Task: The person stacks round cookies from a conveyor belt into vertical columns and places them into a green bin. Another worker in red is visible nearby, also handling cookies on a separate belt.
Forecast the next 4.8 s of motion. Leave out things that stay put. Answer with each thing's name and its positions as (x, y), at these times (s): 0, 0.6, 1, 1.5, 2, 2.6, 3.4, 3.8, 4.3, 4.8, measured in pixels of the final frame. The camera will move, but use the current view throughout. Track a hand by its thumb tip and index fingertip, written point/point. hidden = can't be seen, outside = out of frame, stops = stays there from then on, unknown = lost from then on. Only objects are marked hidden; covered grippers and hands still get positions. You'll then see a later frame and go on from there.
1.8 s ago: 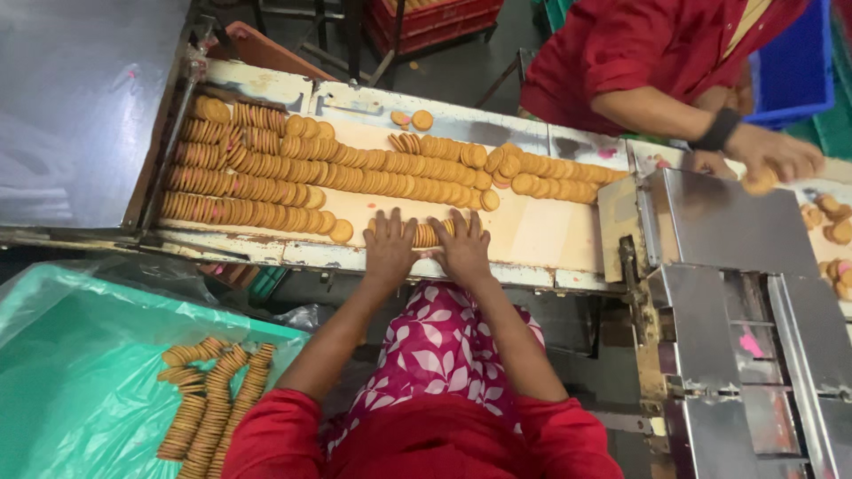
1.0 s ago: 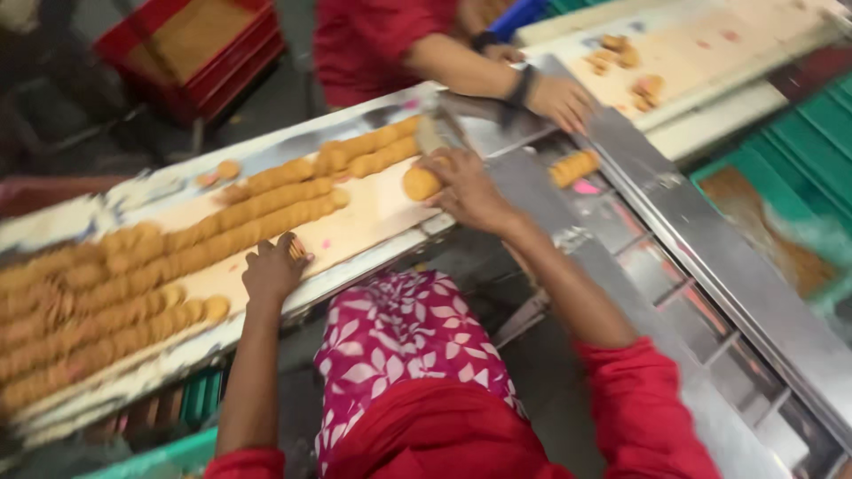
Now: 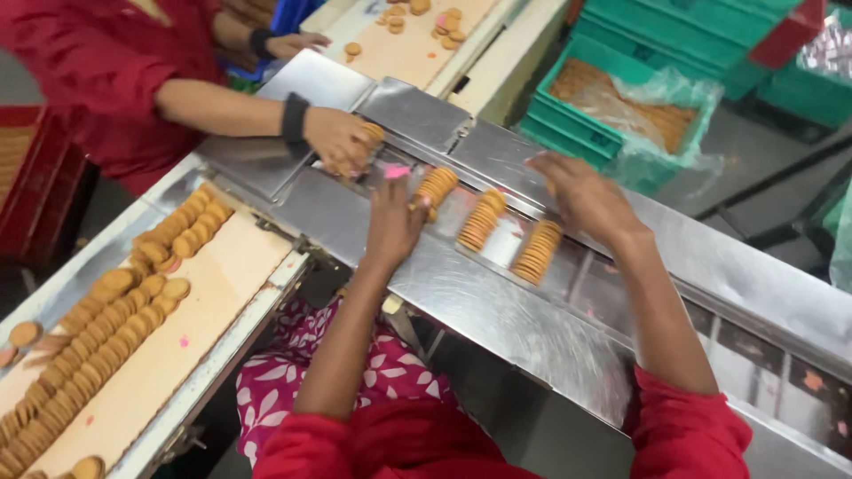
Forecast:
stack of round cookies: (434, 190) (471, 260) hidden hidden hidden hidden hidden hidden hidden hidden
stack of round cookies: hidden hidden hidden hidden hidden (109, 321) (124, 338) (147, 332) (241, 203) (439, 212)
stack of round cookies: hidden hidden hidden hidden hidden (59, 364) (73, 374) (87, 371) (157, 318) (397, 173)
left hand: (428, 198)/(408, 171) (220, 343)/(233, 323) (192, 323)/(168, 309) (191, 286)/(178, 287) (204, 291)/(175, 288) (145, 354)/(110, 336) (189, 353)/(145, 341) (199, 346)/(168, 330) (229, 298)/(205, 283) (420, 187)/(401, 167)
right hand: (556, 205)/(529, 164) (235, 324)/(220, 322) (200, 285)/(214, 265) (202, 272)/(210, 271) (204, 278)/(215, 273) (192, 309)/(165, 285) (195, 339)/(168, 313) (207, 341)/(181, 321) (307, 210)/(288, 172) (464, 216)/(439, 198)

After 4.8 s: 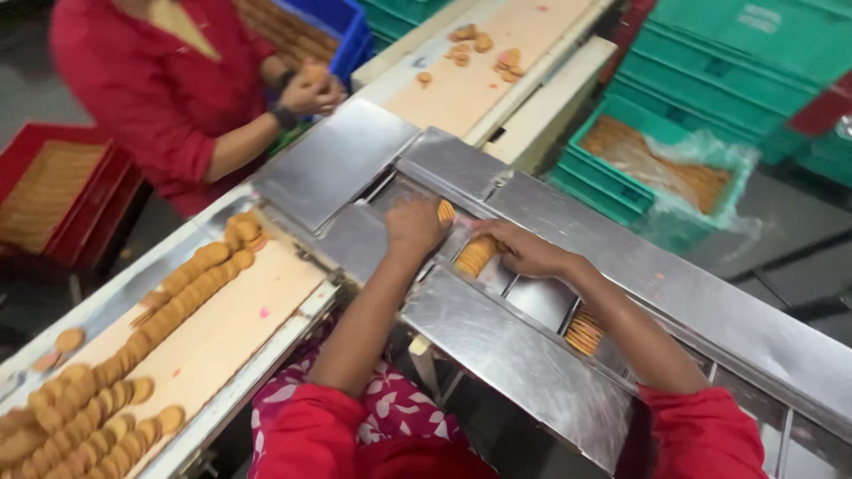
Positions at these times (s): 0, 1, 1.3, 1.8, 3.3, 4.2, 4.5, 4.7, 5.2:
stack of round cookies: (477, 254) (562, 344) (562, 344) hidden hidden hidden hidden hidden hidden
stack of round cookies: (437, 213) (500, 309) (500, 309) hidden hidden hidden hidden hidden hidden
stack of round cookies: hidden hidden hidden (159, 420) (199, 393) (403, 223) (486, 245) (495, 255) (556, 280)
stack of round cookies: hidden hidden hidden (103, 477) (148, 445) (206, 363) (367, 255) (437, 222) (504, 246)
single round cookie: hidden (370, 350) (274, 425) hidden hidden hidden hidden hidden hidden
left hand: (454, 223)/(436, 203) (355, 340)/(361, 315) (236, 424)/(264, 396) (230, 441)/(190, 427) (190, 441)/(152, 425) (235, 366)/(206, 343) (384, 269)/(369, 233) (451, 233)/(436, 200) (484, 256)/(470, 228)
right hand: (497, 255)/(473, 236) (374, 350)/(350, 341) (252, 422)/(233, 408) (212, 418)/(216, 409) (209, 420)/(181, 396) (412, 245)/(401, 207) (490, 259)/(468, 234) (524, 255)/(486, 230) (572, 213)/(551, 191)

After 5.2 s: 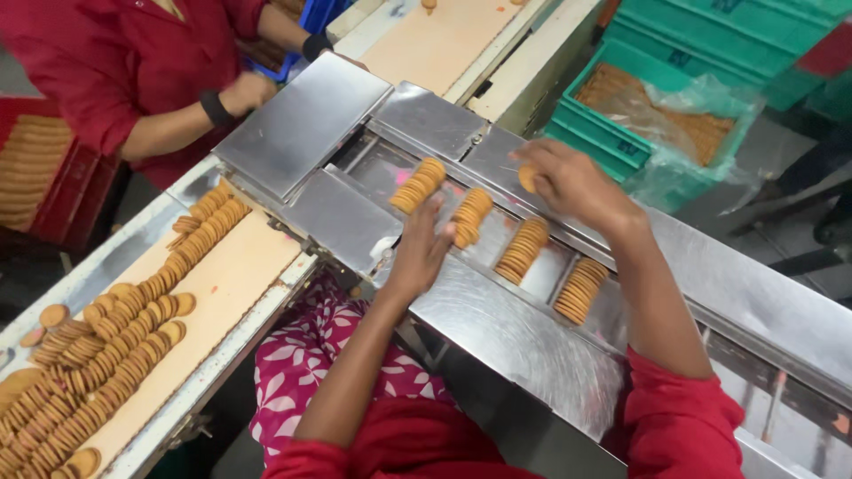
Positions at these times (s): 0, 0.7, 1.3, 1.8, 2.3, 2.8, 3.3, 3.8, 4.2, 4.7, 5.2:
stack of round cookies: hidden hidden (130, 369) (175, 351) (181, 350) (192, 346) (205, 332) (267, 227) (431, 202) (461, 214) (461, 214)
stack of round cookies: hidden hidden (87, 412) (144, 386) (134, 394) (166, 378) (181, 366) (195, 358) (197, 356) (194, 357) (182, 365)
single round cookie: (528, 178) (234, 318) hidden hidden hidden hidden hidden hidden hidden hidden hidden
left hand: (450, 228)/(438, 200) (224, 358)/(231, 343) (91, 423)/(83, 412) (175, 386)/(151, 364) (178, 385)/(139, 370) (212, 373)/(177, 360) (223, 362)/(191, 349) (231, 356)/(206, 341) (228, 353)/(202, 339) (226, 356)/(203, 342) (222, 359)/(195, 344)
right hand: (537, 180)/(515, 158) (235, 316)/(229, 315) (199, 356)/(176, 328) (198, 375)/(173, 346) (184, 369)/(180, 346) (212, 368)/(189, 341) (224, 363)/(198, 340) (303, 242)/(283, 206) (450, 223)/(425, 197) (469, 159)/(444, 140) (216, 337)/(205, 324)

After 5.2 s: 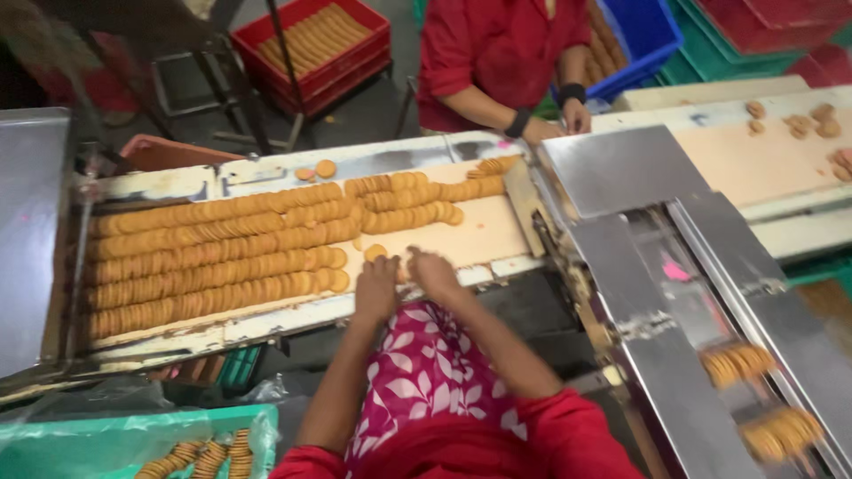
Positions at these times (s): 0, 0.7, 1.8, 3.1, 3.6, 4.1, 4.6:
stack of round cookies: (391, 273) (380, 280) (406, 284) (771, 351) (816, 427) hidden hidden
stack of round cookies: (426, 214) (401, 211) (723, 208) outside outside hidden hidden
left hand: (404, 286)/(396, 259) (402, 296)/(394, 271) (415, 293)/(406, 271) (747, 363)/(745, 319) (593, 407)/(609, 364) (379, 365)/(374, 334) (300, 311)/(289, 284)
right hand: (413, 265)/(409, 248) (390, 247)/(398, 213) (658, 229)/(682, 192) (764, 371)/(786, 312) (802, 354)/(821, 312) (389, 292)/(382, 263) (334, 290)/(332, 257)

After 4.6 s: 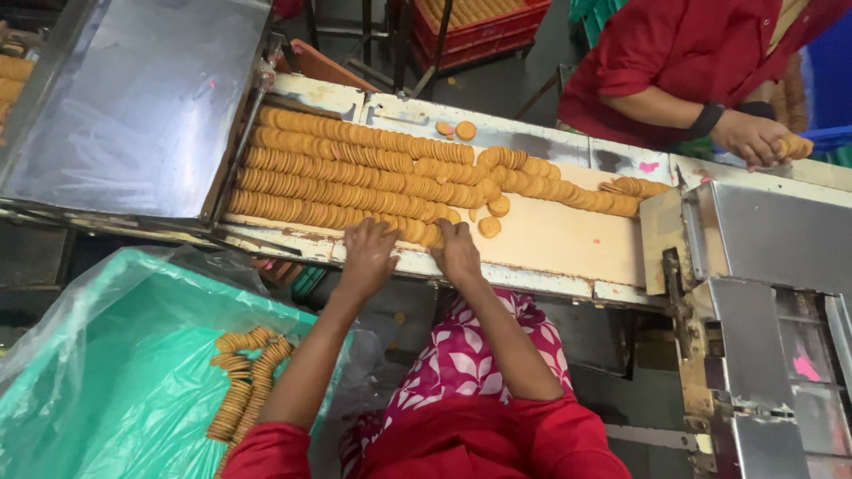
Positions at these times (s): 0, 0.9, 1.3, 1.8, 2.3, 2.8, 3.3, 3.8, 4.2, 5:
stack of round cookies: (417, 232) (394, 230) (415, 246) (459, 246) (475, 235) outside outside outside outside hidden
stack of round cookies: (357, 221) (334, 217) (366, 239) (406, 242) (418, 238) (458, 248) outside outside outside hidden
left hand: (397, 259)/(398, 231) (320, 232)/(324, 203) (357, 259)/(362, 228) (406, 259)/(400, 225) (425, 258)/(421, 229) (452, 256)/(442, 218) (839, 413)/(846, 370) (827, 401)/(825, 364) (622, 303)/(645, 298) (461, 260)/(467, 248)
right hand: (430, 251)/(439, 219) (395, 253)/(404, 218) (412, 267)/(420, 232) (439, 267)/(446, 234) (461, 252)/(471, 219) outside outside outside (650, 335)/(647, 311) (491, 253)/(494, 242)

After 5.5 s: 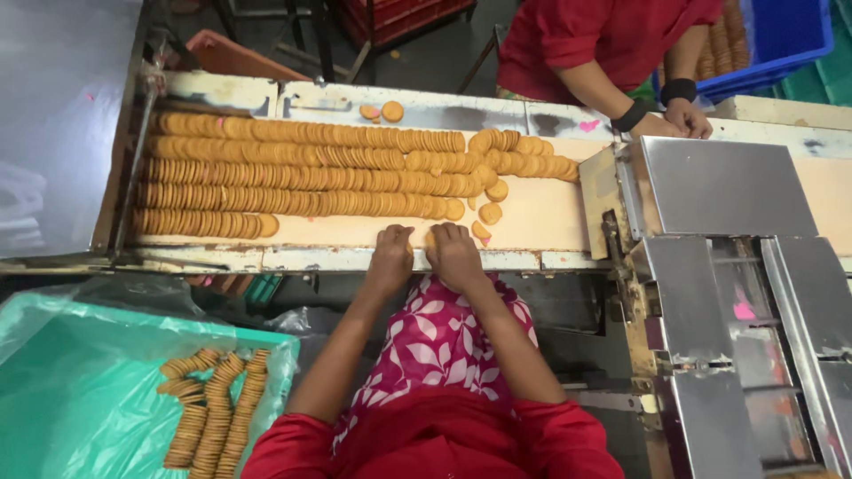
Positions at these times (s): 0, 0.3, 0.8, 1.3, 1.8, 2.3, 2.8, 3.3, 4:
stack of round cookies: (401, 245) (423, 245) (402, 238) (421, 239) (408, 242) (400, 239) (424, 240) (435, 252) (390, 253)
left hand: (408, 248)/(413, 225) (437, 260)/(437, 233) (420, 249)/(417, 229) (427, 256)/(426, 227) (422, 255)/(417, 223) (416, 247)/(409, 218) (433, 258)/(434, 221) (452, 265)/(444, 236) (408, 263)/(397, 234)
right hand: (428, 249)/(433, 228) (438, 248)/(449, 217) (435, 229)/(445, 197) (442, 247)/(440, 225) (464, 243)/(468, 224) (552, 205)/(562, 191) (434, 243)/(440, 223) (444, 224)/(452, 193) (406, 226)/(413, 193)

